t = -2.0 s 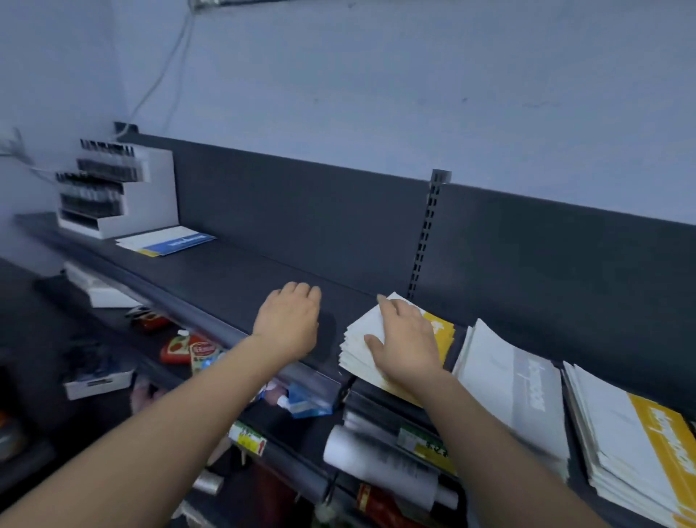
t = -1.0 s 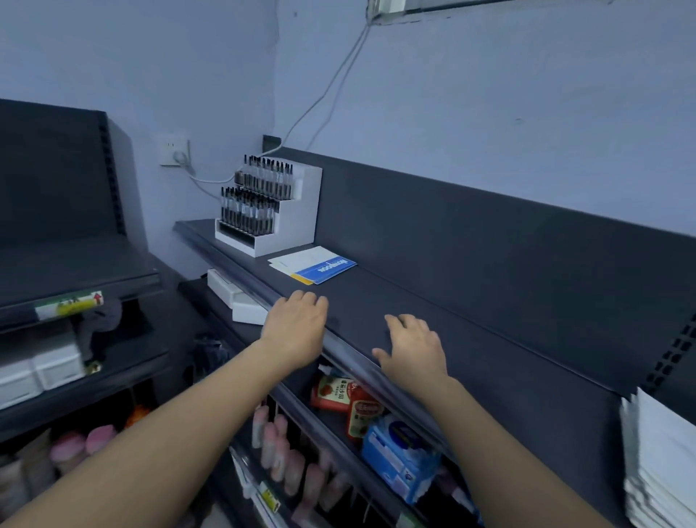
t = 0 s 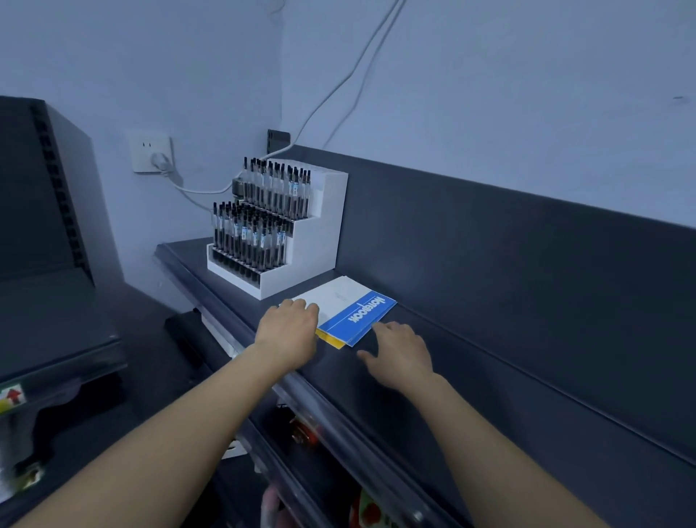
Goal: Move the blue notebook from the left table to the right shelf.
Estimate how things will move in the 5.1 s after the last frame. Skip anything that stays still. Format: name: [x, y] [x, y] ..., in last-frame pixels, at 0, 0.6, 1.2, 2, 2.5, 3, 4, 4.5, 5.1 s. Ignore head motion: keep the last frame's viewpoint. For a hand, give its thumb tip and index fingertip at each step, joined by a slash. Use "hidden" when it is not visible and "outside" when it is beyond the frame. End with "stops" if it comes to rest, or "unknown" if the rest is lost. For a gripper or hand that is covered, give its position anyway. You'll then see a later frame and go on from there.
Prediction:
blue and white notebooks: [348, 308] [342, 305] [324, 304] [317, 316] [348, 300] [368, 333] outside outside hidden
left hand: [311, 326]/[309, 314] [313, 305]/[303, 298] [310, 314]/[295, 304] [295, 313]/[283, 301] [312, 319]/[310, 303] [325, 335]/[332, 309] outside outside unknown
right hand: [358, 348]/[373, 326] [332, 323]/[354, 316] [310, 323]/[339, 304] [310, 340]/[331, 317] [369, 343]/[382, 334] [407, 381]/[396, 352] outside unknown

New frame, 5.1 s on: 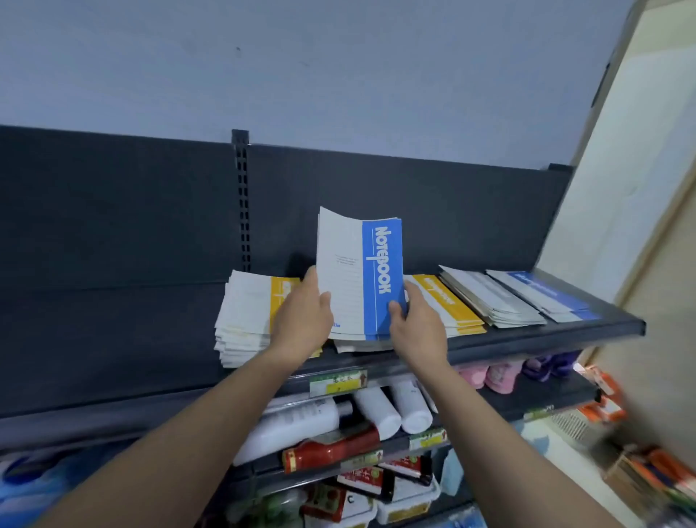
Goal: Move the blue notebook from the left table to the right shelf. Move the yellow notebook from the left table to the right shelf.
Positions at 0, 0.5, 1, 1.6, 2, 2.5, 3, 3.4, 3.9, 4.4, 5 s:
blue and white notebooks: [360, 277] [442, 280] [497, 280] [515, 283] [514, 299] [503, 299] [504, 287] stops
left hand: [321, 290]/[330, 274] [441, 295]/[440, 281] [507, 282]/[499, 278] [523, 285]/[519, 282] [531, 293]/[540, 296] [540, 289]/[524, 288] [488, 286]/[476, 263] [425, 326]/[410, 302] [209, 451]/[173, 405] outside outside
right hand: [395, 298]/[394, 284] [509, 301]/[502, 290] [564, 286]/[561, 277] [578, 279]/[574, 277] [575, 288]/[571, 290] [569, 289]/[565, 284] [513, 278]/[505, 255] [450, 310]/[436, 276] [291, 386]/[270, 337] [19, 488]/outside outside

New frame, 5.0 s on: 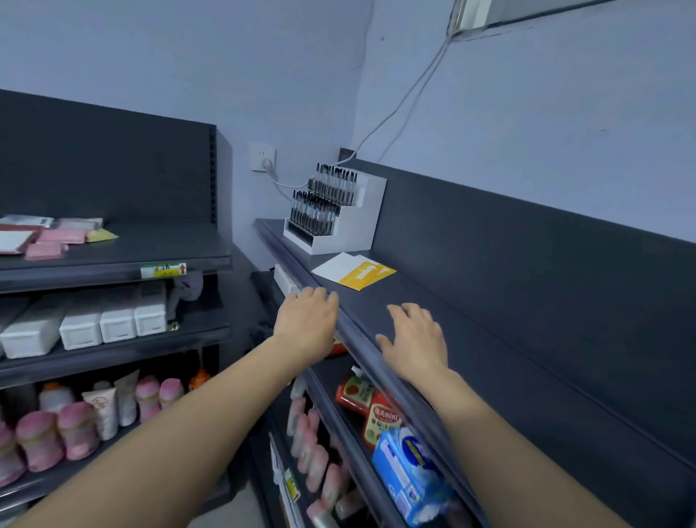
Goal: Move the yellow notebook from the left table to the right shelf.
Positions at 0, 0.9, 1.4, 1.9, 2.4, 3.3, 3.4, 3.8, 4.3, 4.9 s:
thin bunch of yellow notebooks: [355, 271] [351, 267] [358, 269] [363, 273] [409, 270] [536, 376] [563, 396] outside outside outside
left hand: [330, 319]/[331, 298] [341, 270]/[328, 262] [342, 268]/[338, 261] [341, 262]/[355, 260] [379, 265]/[396, 247] [473, 363]/[516, 337] [494, 380]/[539, 354] [636, 461]/outside outside outside
right hand: [378, 331]/[391, 301] [356, 280]/[369, 283] [363, 276]/[372, 277] [373, 282]/[384, 275] [432, 294]/[434, 292] [584, 417]/[592, 405] [622, 448]/[625, 433] outside outside outside

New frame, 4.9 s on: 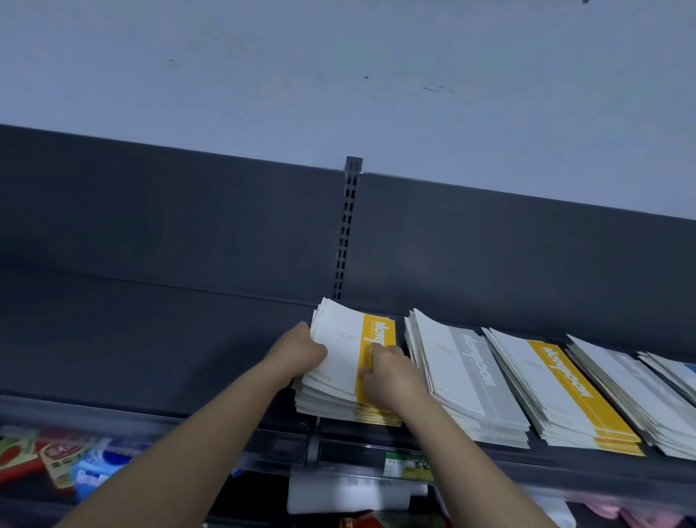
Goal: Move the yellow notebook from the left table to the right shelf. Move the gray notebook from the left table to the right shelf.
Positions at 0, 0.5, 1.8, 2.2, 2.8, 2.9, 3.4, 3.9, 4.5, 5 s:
thick stack of yellow notebooks: [346, 386] [350, 375] [314, 332] [313, 333] [313, 335] [313, 337] [310, 332] [313, 312] [306, 322] [300, 320]
left hand: [320, 346]/[317, 345] [336, 355]/[330, 357] [316, 306]/[291, 266] [310, 306]/[294, 265] [324, 290]/[269, 227] [319, 286]/[277, 229] [316, 284]/[292, 238] [319, 279]/[283, 215] [309, 283]/[265, 224] [314, 291]/[268, 226]
right hand: [367, 364]/[370, 355] [359, 364]/[372, 348] [305, 262]/[339, 216] [283, 276]/[303, 235] [305, 268]/[312, 247] [312, 268]/[312, 250] [338, 257]/[345, 227] [343, 264]/[380, 233] [278, 251]/[295, 227] [293, 238]/[309, 214]

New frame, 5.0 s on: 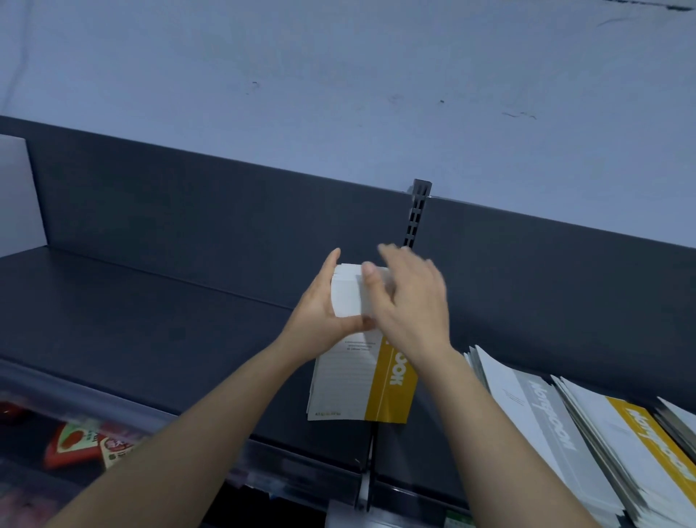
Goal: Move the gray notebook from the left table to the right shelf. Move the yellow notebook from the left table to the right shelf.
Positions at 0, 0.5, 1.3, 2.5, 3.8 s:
thick stack of yellow notebooks: [364, 348] [373, 339] [378, 340] [352, 386] [381, 392]
left hand: [381, 319]/[337, 246] [378, 309]/[356, 264] [357, 351]/[352, 318] [341, 360]/[320, 358] [520, 403]/[479, 392]
right hand: [368, 262]/[382, 238] [420, 279]/[448, 268] [399, 343]/[411, 322] [375, 371]/[392, 393] [541, 431]/[548, 429]

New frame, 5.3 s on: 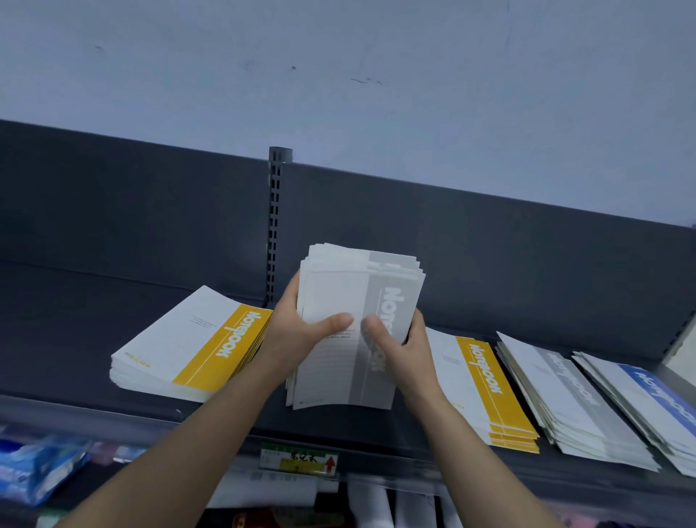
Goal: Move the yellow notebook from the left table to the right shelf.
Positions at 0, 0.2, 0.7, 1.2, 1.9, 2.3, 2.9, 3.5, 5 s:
thick stack of gray notebooks: [353, 330] [347, 332] [349, 338] [353, 337] [351, 332] [353, 330] [353, 329] [351, 324] [328, 368]
left hand: [354, 318]/[329, 272] [356, 316]/[329, 272] [351, 311]/[331, 263] [360, 312]/[325, 250] [362, 309]/[342, 266] [359, 316]/[339, 267] [355, 331]/[341, 289] [341, 348]/[321, 308] [315, 357]/[303, 369]
right hand: [361, 321]/[391, 297] [354, 268]/[415, 218] [299, 277]/[325, 241] [315, 285]/[347, 248] [403, 243]/[420, 254] [418, 254]/[388, 272] [396, 274]/[391, 283] [359, 346]/[385, 332] [349, 368]/[366, 386]

